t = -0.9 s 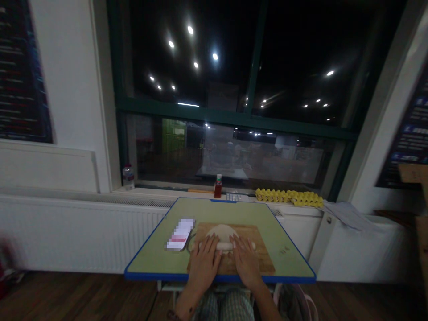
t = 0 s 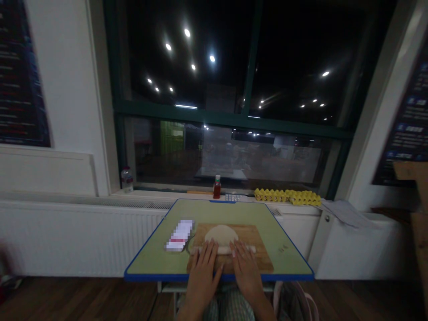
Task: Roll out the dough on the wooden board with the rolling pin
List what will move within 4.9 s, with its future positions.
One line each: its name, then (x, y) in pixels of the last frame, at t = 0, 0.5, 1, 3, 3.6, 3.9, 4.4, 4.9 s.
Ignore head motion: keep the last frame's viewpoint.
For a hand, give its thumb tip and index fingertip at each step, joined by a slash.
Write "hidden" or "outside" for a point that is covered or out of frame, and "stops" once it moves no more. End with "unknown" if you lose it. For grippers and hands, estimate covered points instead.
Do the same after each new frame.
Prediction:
wooden rolling pin: (224, 251) (224, 240) (224, 235) (223, 230) stops
left hand: (219, 263)/(218, 244) (221, 239)/(219, 229) (221, 228)/(217, 218) (220, 221)/(218, 222) (226, 223)/(223, 227) (224, 223)/(220, 227) stops
right hand: (234, 256)/(229, 244) (230, 236)/(229, 229) (228, 227)/(229, 224) (224, 216)/(227, 217) (226, 218)/(227, 218) (228, 220)/(229, 223) stops

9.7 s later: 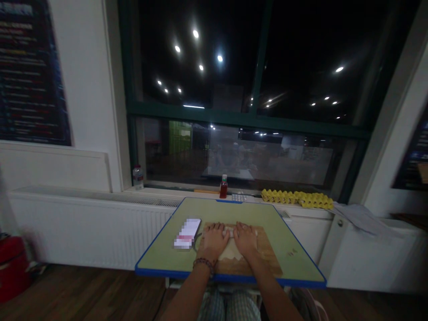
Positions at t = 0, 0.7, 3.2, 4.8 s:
left hand: (227, 230)/(225, 228) (227, 227)/(224, 229) (224, 220)/(223, 220) (224, 219)/(222, 220)
right hand: (237, 230)/(237, 224) (238, 228)/(237, 225) (234, 219)/(234, 221) (233, 218)/(233, 220)

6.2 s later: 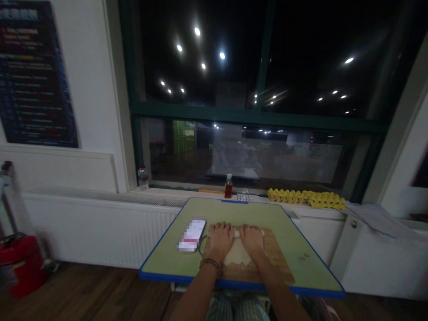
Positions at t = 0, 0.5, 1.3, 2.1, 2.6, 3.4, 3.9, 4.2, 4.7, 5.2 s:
wooden rolling pin: (236, 233) (236, 233) (237, 233) (237, 233) (236, 233) (235, 232) (236, 234) (236, 235) (237, 241) (238, 246)
left hand: (231, 229)/(229, 229) (230, 229)/(229, 232) (231, 229)/(230, 230) (233, 232)/(232, 231) (236, 237)/(234, 231) (236, 239)/(235, 227) (235, 231)/(236, 232) (236, 233)/(239, 233) (235, 245)/(240, 244) (234, 242)/(237, 238)
right hand: (244, 231)/(243, 230) (242, 228)/(242, 232) (242, 227)/(241, 230) (245, 227)/(240, 226) (244, 228)/(239, 226) (243, 230)/(237, 230) (242, 229)/(238, 231) (241, 229)/(239, 231) (245, 247)/(237, 236) (246, 257)/(238, 244)

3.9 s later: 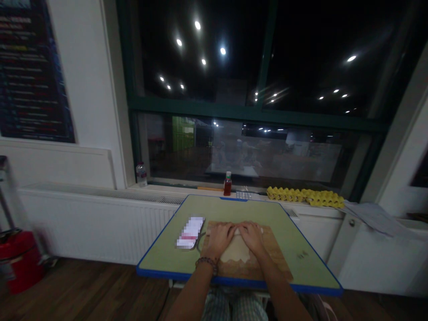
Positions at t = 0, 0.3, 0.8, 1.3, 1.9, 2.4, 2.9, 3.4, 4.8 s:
wooden rolling pin: (235, 231) (235, 232) (236, 239) (236, 243) (237, 248) (238, 253) (236, 246) (235, 241) (235, 228)
left hand: (234, 228)/(235, 229) (235, 231)/(238, 230) (234, 242)/(239, 241) (233, 240)/(236, 235) (233, 257)/(239, 242) (232, 271)/(239, 250) (229, 249)/(232, 237) (232, 234)/(233, 230) (231, 214)/(228, 217)
right hand: (241, 227)/(237, 228) (240, 227)/(238, 228) (243, 244)/(236, 233) (244, 254)/(236, 242) (241, 242)/(235, 234) (242, 255)/(238, 240) (242, 241)/(237, 235) (241, 230)/(241, 229) unknown

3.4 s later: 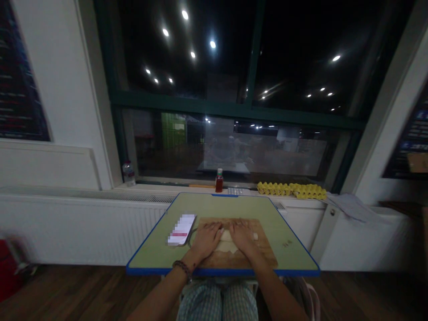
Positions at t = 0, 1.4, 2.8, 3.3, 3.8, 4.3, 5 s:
wooden rolling pin: (226, 235) (226, 224) (226, 223) (226, 227) stops
left hand: (222, 230)/(223, 225) (222, 211)/(219, 213) (220, 214)/(219, 214) (220, 217)/(217, 218) stops

